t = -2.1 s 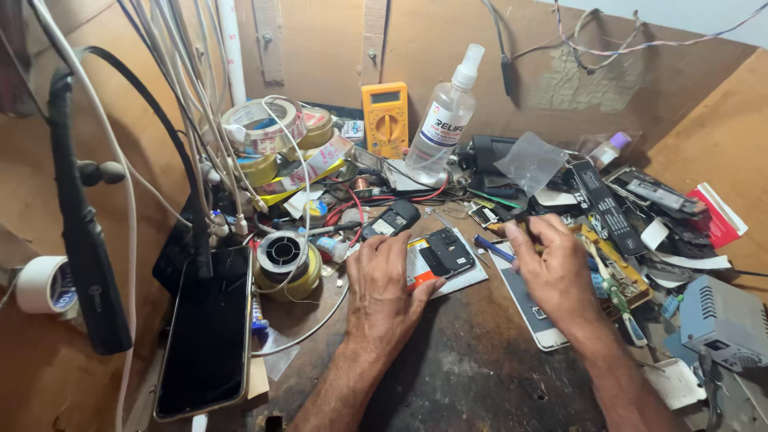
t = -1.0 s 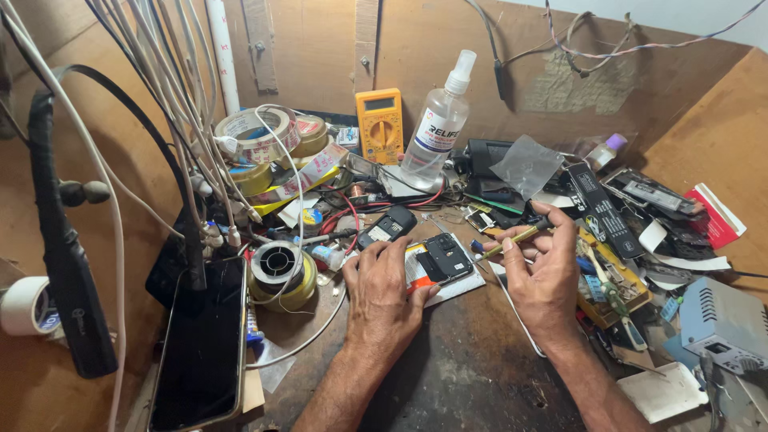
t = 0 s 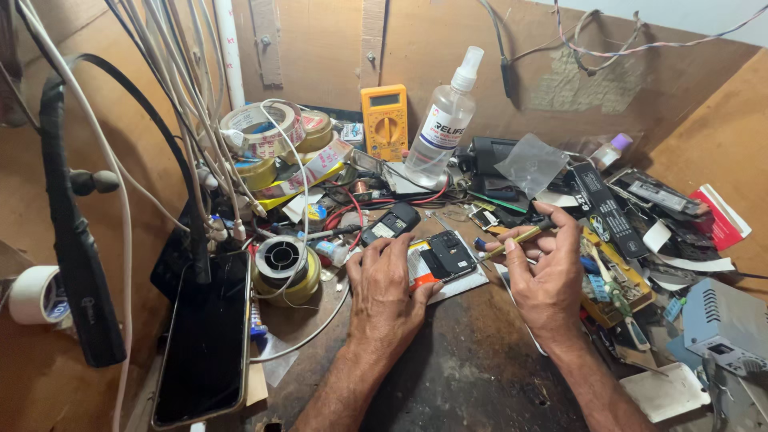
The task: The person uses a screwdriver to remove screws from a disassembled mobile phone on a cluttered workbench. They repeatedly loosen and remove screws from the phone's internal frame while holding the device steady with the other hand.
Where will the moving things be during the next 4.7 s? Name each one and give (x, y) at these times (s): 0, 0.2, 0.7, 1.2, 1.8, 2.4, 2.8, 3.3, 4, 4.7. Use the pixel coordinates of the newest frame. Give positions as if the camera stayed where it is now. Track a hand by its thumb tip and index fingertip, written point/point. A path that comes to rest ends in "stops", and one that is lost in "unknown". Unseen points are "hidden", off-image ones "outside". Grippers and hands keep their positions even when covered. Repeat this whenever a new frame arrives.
yellow precision screwdriver: (514, 241) (512, 245) (496, 253) (486, 252) (483, 260) (509, 250) (540, 253) (561, 255) (593, 260) (626, 270)
left hand: (437, 289)/(409, 235) (434, 293)/(404, 238) (424, 297)/(395, 243) (419, 294)/(390, 242) (420, 316)/(391, 260) (440, 307)/(414, 254) (469, 310)/(447, 258) (486, 316)/(458, 261) (511, 327)/(481, 266) (530, 348)/(493, 277)
right hand: (509, 243)/(537, 205) (507, 248)/(533, 208) (492, 256)/(516, 219) (480, 253)/(502, 218) (466, 258)/(488, 242) (491, 251)/(512, 235) (522, 263)/(538, 244) (540, 262)/(566, 251) (574, 262)/(589, 247) (596, 280)/(612, 256)

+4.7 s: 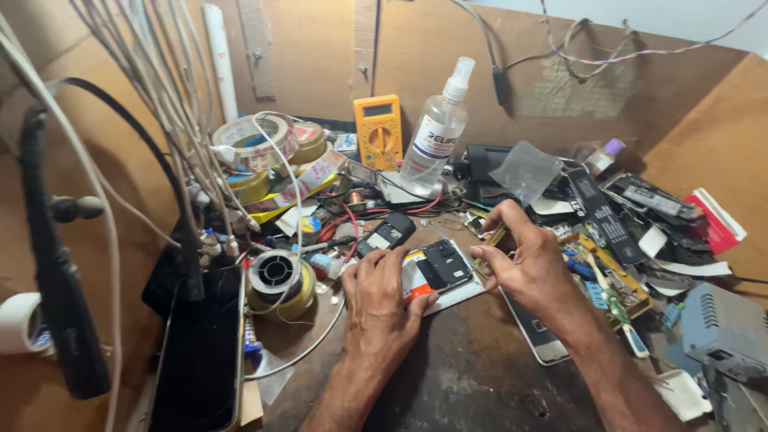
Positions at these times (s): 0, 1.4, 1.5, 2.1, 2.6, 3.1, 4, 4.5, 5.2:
yellow precision screwdriver: (493, 240) (581, 296) (579, 295) (579, 289) (573, 291) (555, 270) (498, 246) (506, 261) (507, 267)
left hand: (431, 298)/(404, 248) (462, 294)/(437, 245) (464, 292)/(438, 244) (460, 292)/(435, 243) (461, 289)/(437, 241) (457, 290)/(432, 240) (444, 292)/(423, 242) stops
right hand: (474, 248)/(485, 231) (555, 309)/(570, 304) (552, 312)/(570, 309) (561, 294)/(569, 294) (550, 301)/(566, 298) (534, 269)/(535, 273) (478, 239)/(486, 249) (487, 254)/(497, 257) (486, 264)/(491, 266)

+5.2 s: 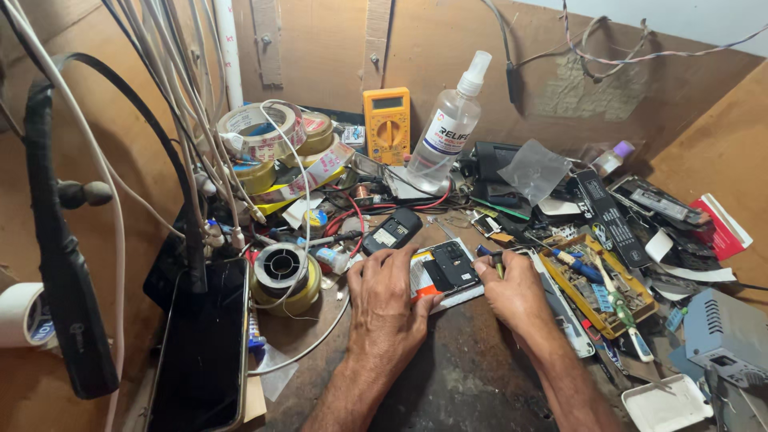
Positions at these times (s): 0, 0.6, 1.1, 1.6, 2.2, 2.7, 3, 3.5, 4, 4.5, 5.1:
right hand: (479, 265)/(484, 268) (478, 266)/(479, 267) (484, 262)/(485, 267) (475, 260)/(487, 257) (484, 261)/(493, 259) (481, 268)/(489, 263) (483, 267)/(488, 265) (476, 260)/(488, 255) (485, 255)/(496, 252) (485, 264)/(492, 261) (482, 264)/(490, 256)

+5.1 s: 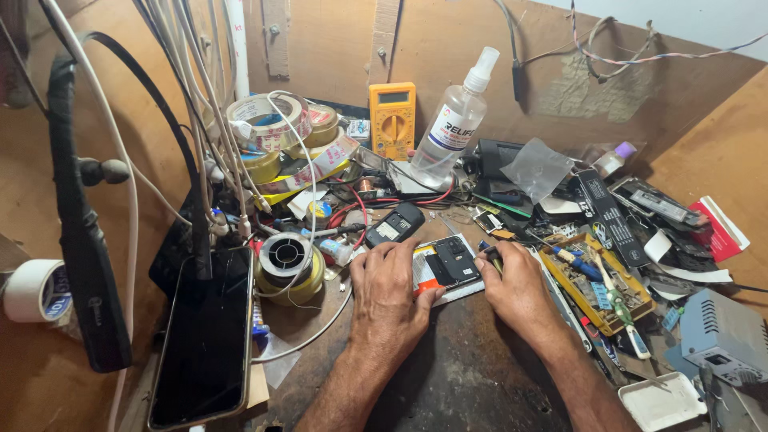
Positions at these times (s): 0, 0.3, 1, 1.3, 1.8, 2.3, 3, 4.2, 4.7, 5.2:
yellow precision screwdriver: (497, 263) (505, 260) (493, 257) (498, 260) (502, 262) (504, 261) (524, 254) (540, 256) stops
black phone inner frame cover: (452, 260) (452, 260) (452, 260) (452, 260) (458, 262) (458, 251) stops
left hand: (438, 295)/(417, 239) (438, 294)/(417, 240) (440, 294)/(418, 243) (452, 287)/(434, 237) (466, 274)/(452, 242) (466, 255)/(458, 240) (474, 247)/(454, 243) (466, 248)/(450, 244) stops
right hand: (482, 259)/(490, 252) (488, 258)/(495, 258) (474, 257)/(489, 253) (480, 260)/(491, 255) (483, 262)/(495, 255) (485, 261)/(495, 257) (502, 248)/(503, 250) (527, 256)/(569, 222) (522, 254)/(563, 229) (524, 246)/(556, 227)

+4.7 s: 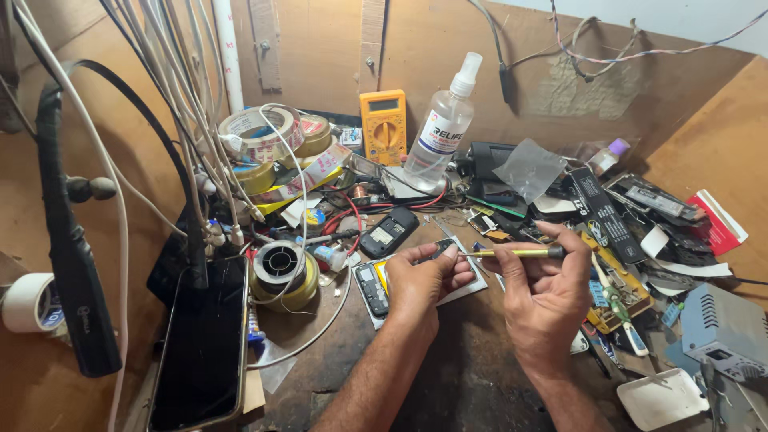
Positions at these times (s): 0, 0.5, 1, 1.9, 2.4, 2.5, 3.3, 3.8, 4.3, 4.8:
yellow precision screwdriver: (516, 253) (519, 248) (523, 255) (519, 258) (519, 258) (519, 257) (513, 259) (514, 256) (511, 255) (521, 237)
left hand: (452, 248)/(438, 245) (454, 250)/(441, 246) (446, 245)/(450, 252) (447, 293)/(418, 244) (447, 302)/(418, 248) (447, 302)/(419, 248) (438, 298)/(415, 249) (437, 295)/(415, 247) stops
right hand: (503, 251)/(540, 224) (505, 243)/(535, 223) (517, 246)/(541, 233) (510, 254)/(537, 234) (509, 254)/(535, 233) (509, 253)/(535, 232) (503, 255)/(527, 235) (504, 253)/(527, 232) (502, 252)/(526, 232) (505, 234)/(520, 213)

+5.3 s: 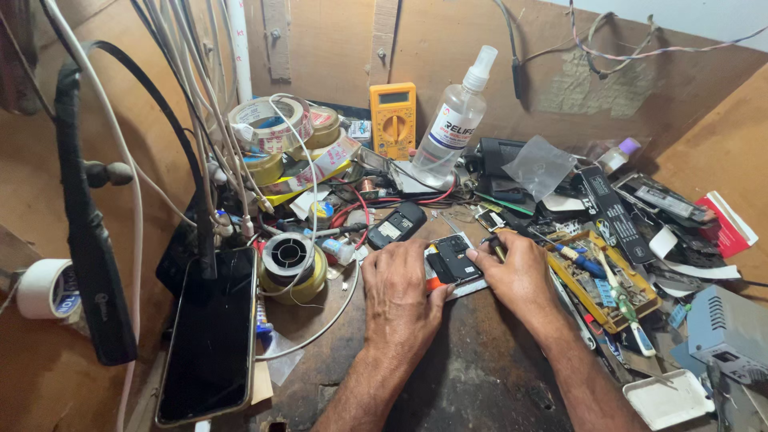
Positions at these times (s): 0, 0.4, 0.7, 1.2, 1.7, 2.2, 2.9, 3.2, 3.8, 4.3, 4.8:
yellow precision screwdriver: (498, 250) (505, 250) (514, 251) (502, 254) (509, 256) (496, 259) (493, 257) (495, 257) (496, 256) (504, 257) (506, 256)
left hand: (447, 290)/(427, 243) (445, 289)/(426, 242) (446, 289)/(426, 243) (449, 289)/(428, 241) (445, 290)/(421, 243) (441, 291)/(412, 247) (438, 291)/(413, 252) (441, 288)/(418, 238) stops
right hand: (473, 251)/(490, 252) (479, 249)/(491, 251) (492, 250)/(501, 250) (476, 254)/(490, 259) (488, 250)/(493, 261) (475, 254)/(477, 261) (471, 253)/(471, 257) (473, 252)/(475, 259) (475, 252)/(480, 252) (479, 248)/(479, 257) (483, 246)/(485, 258)

